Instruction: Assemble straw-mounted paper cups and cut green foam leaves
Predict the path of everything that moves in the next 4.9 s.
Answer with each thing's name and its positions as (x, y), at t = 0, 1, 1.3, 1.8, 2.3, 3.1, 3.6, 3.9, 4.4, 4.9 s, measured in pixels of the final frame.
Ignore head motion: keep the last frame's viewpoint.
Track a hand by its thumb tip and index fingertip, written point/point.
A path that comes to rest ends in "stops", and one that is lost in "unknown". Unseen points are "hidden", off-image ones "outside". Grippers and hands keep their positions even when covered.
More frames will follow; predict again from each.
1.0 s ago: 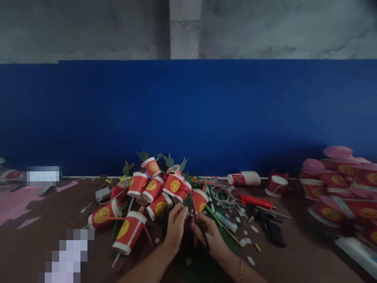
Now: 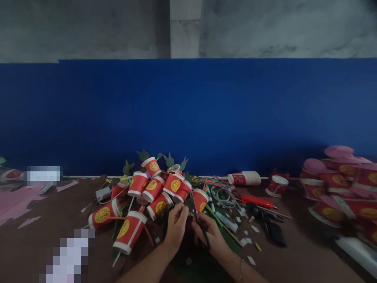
left hand: (189, 206)/(185, 217) (193, 210)/(194, 215) (191, 210)/(192, 216) (189, 206)/(188, 214) (189, 207)/(189, 214) (191, 210)/(191, 214) (191, 210)/(191, 216) (191, 210)/(191, 214) (190, 209)/(190, 213) (188, 206)/(185, 215)

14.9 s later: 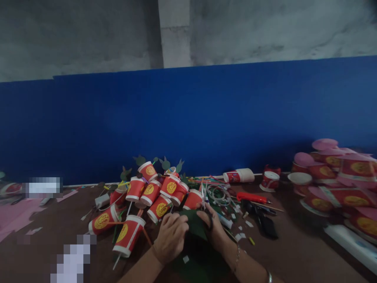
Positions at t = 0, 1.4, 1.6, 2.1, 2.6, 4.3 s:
black-handled scissors: (206, 211) (190, 231) (187, 227) (186, 225) (188, 225) (208, 209)
green foam sheet offcut: (194, 222) (177, 198) (184, 203) (185, 204) hidden hidden
small green foam piece: hidden hidden hidden hidden (171, 209) (197, 205)
left hand: (180, 227)/(188, 227) (168, 209)/(166, 216) (174, 211)/(172, 220) (174, 211)/(173, 220) (172, 211)/(172, 216) unknown
right hand: (197, 213)/(198, 210) (183, 239)/(183, 241) (181, 235)/(184, 238) (180, 235)/(185, 237) (179, 231)/(186, 234) (200, 204)/(202, 211)

